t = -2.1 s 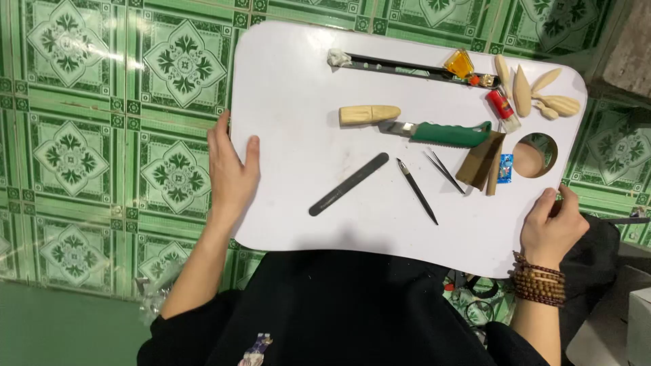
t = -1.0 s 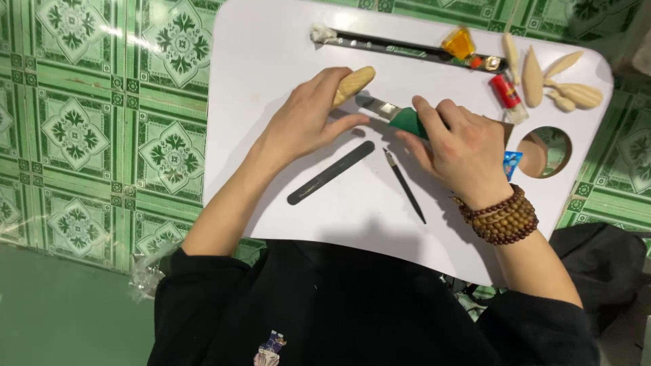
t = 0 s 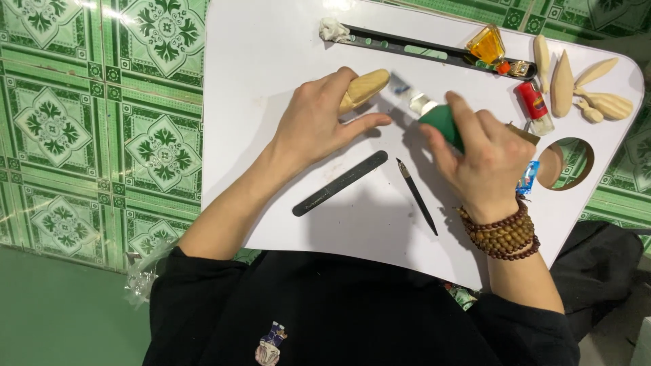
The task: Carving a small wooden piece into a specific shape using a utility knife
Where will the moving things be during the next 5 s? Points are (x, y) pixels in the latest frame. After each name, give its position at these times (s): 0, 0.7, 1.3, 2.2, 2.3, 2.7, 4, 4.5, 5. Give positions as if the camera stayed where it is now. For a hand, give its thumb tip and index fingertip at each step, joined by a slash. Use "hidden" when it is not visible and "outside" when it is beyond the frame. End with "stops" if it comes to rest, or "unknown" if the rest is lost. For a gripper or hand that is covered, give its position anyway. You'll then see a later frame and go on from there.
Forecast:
pale wooden carving blank: (360, 91) (361, 89) (365, 89) (361, 99) (362, 99) (361, 100) (359, 106) (371, 96) (402, 96)
green utility knife: (439, 120) (421, 131) (415, 126) (431, 139) (444, 150) stops
left hand: (388, 124)/(353, 95) (385, 126)/(355, 90) (383, 124)/(355, 91) (381, 131)/(347, 103) (380, 132)/(344, 103) (377, 137)/(343, 106) (381, 137)/(344, 106) (394, 128)/(356, 95) (420, 128)/(384, 95)
right hand: (422, 128)/(448, 99) (404, 138)/(424, 107) (401, 137)/(427, 111) (420, 149)/(439, 111) (506, 73)/(539, 31) outside outside (637, 106)/(613, 136) outside

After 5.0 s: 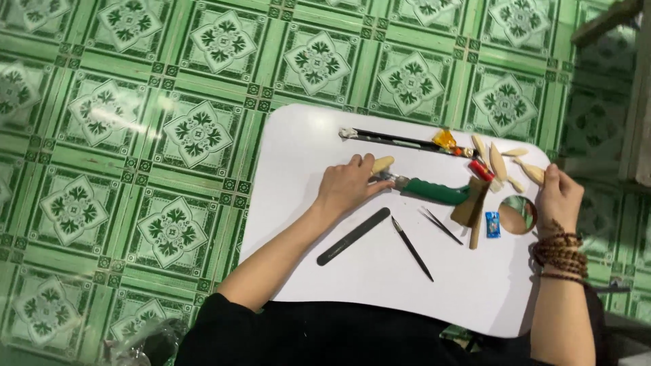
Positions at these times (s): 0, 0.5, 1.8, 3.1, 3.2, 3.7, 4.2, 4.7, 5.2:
pale wooden carving blank: (377, 167) (378, 167) (388, 154) (398, 145) (398, 144) (392, 159) (391, 158) (388, 170) (391, 179)
green utility knife: (425, 189) (425, 189) (445, 169) (446, 156) (446, 157) (442, 168) (443, 162) (439, 171) (440, 177)
left hand: (393, 188)/(365, 167) (396, 184)/(367, 165) (399, 174)/(378, 153) (409, 163)/(392, 138) (409, 162)/(391, 139) (406, 180)/(386, 154) (406, 174)/(381, 157) (407, 189)/(374, 170) (410, 196)/(374, 182)
right hand: (553, 167)/(551, 192) (555, 166)/(556, 156) (432, 185)/(436, 164) (430, 175)/(437, 149) (430, 174)/(437, 149) (426, 184)/(432, 159) (427, 179)/(434, 155) (425, 192)/(434, 168) (427, 198)/(430, 173)

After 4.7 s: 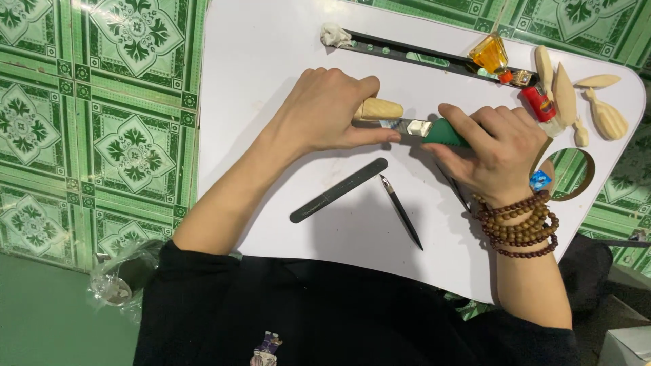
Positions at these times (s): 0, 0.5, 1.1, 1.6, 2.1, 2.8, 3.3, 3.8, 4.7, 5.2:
pale wooden carving blank: (374, 109) (375, 125) (381, 93) (386, 85) (386, 87) (389, 82) (391, 77) (394, 81) (368, 84) (345, 138)
green utility knife: (440, 131) (442, 140) (438, 123) (440, 125) (435, 125) (435, 125) (439, 123) (440, 128) (460, 123) (427, 156)
left hand: (397, 140)/(355, 107) (399, 152)/(352, 127) (400, 123)/(361, 96) (401, 117)/(363, 94) (400, 120)/(380, 75) (399, 115)/(382, 70) (400, 109)/(371, 83) (404, 114)/(372, 87) (397, 114)/(360, 89) (352, 157)/(352, 122)
right hand: (422, 146)/(444, 109) (423, 155)/(437, 115) (415, 131)/(447, 103) (419, 130)/(455, 125) (416, 133)/(448, 125) (418, 133)/(448, 126) (421, 131)/(451, 129) (417, 131)/(451, 130) (439, 133)/(465, 131) (422, 161)/(422, 142)

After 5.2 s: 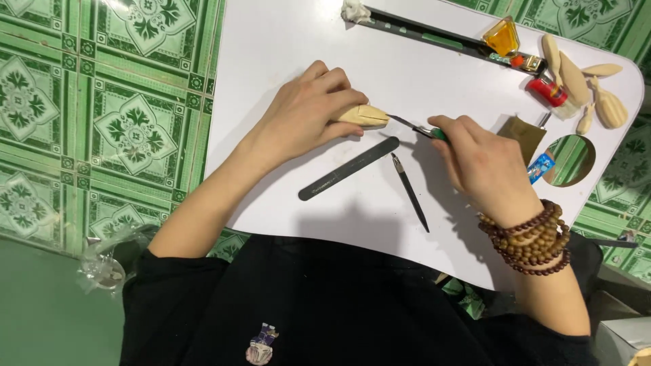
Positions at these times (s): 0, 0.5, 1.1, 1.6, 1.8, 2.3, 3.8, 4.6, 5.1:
pale wooden carving blank: (359, 115) (358, 116) (360, 119) (361, 120) (362, 120) (361, 120) (350, 112) (329, 111) (326, 106)
green utility knife: (439, 134) (432, 134) (411, 136) (410, 140) (413, 142) (412, 145) (420, 159) (437, 158) (437, 158)
left hand: (364, 134)/(366, 99) (352, 128)/(358, 102) (359, 94)/(344, 95) (353, 93)/(343, 95) (353, 93)/(344, 96) (351, 94)/(343, 98) (354, 125)/(354, 95) (336, 123)/(325, 89) (337, 115)/(318, 83)
right hand: (435, 140)/(435, 121) (441, 144)/(393, 109) (406, 142)/(423, 139) (415, 144)/(426, 142) (419, 146)/(427, 144) (427, 149)/(430, 148) (419, 170)/(421, 147) (538, 177)/(537, 168) (476, 116)/(475, 98)

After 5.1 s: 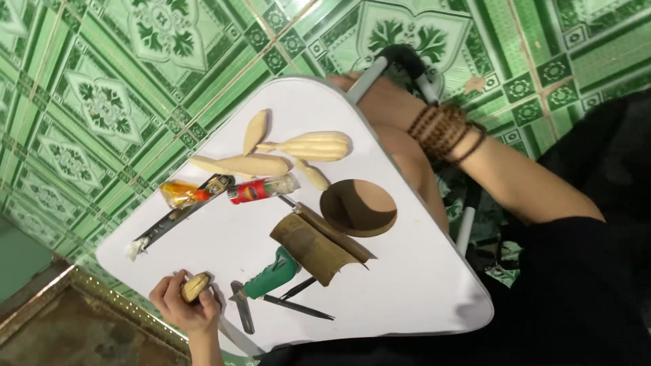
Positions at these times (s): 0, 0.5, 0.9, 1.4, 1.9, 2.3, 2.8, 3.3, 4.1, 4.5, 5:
pale wooden carving blank: (194, 287) (199, 277) (195, 282) (201, 283) (201, 279) (201, 278) (195, 293) (162, 321) (187, 300) (192, 298) (187, 300)
green utility knife: (269, 278) (269, 278) (269, 278) (269, 278) (269, 278) (269, 278) (268, 277) (285, 253) (265, 269) (265, 275) (262, 276)
small blue packet: hidden hidden hidden (462, 97) (155, 237) (155, 232) (139, 255) stops
left hand: (201, 289)/(182, 273) (211, 282)/(186, 264) (207, 286)/(184, 271) (211, 287)/(190, 279) (211, 282)/(191, 276) (212, 281)/(190, 275) (205, 292)/(183, 291) (161, 329)/(163, 308) (199, 303)/(174, 294) (206, 303)/(182, 291) (203, 306)/(177, 293)
right hand: (335, 117)/(324, 95) (341, 114)/(335, 87) (375, 85)/(375, 61) (454, 107)/(458, 82) (160, 236)/(151, 230) (167, 227)/(139, 223) (246, 312)/(224, 294) (277, 288)/(250, 272) (251, 312)/(233, 296) (245, 314)/(233, 302) (241, 315)/(229, 303)

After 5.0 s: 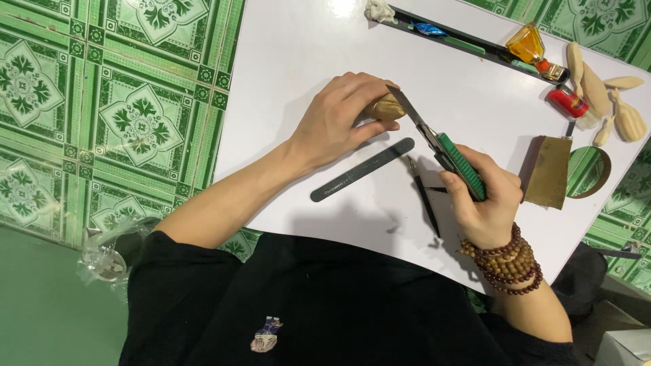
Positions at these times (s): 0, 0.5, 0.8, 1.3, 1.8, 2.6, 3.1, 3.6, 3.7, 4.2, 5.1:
pale wooden carving blank: (382, 108) (383, 108) (385, 108) (381, 110) (392, 171) (397, 182) (395, 178) (390, 175) (390, 173) (389, 157) (380, 154)
green utility knife: (451, 157) (453, 157) (449, 158) (437, 157) (448, 197) (443, 201) (440, 199) (436, 194) (435, 194) (417, 185) (417, 184)
left hand: (399, 128)/(391, 92) (398, 129)/(394, 91) (400, 128)/(391, 96) (388, 124)/(388, 93) (386, 158)/(391, 148) (368, 163)/(370, 158) (379, 179)/(377, 162) (370, 172)/(366, 160) (371, 171)/(365, 159) (387, 174)/(384, 162) (391, 179)/(379, 159)
right hand: (443, 166)/(448, 148) (443, 166)/(450, 147) (444, 167)/(448, 147) (438, 177)/(438, 152) (462, 210)/(437, 184) (447, 207)/(443, 215) (444, 197)/(444, 223) (441, 191)/(449, 222) (440, 189)/(448, 221) (429, 175)/(412, 220) (436, 182)/(411, 205)

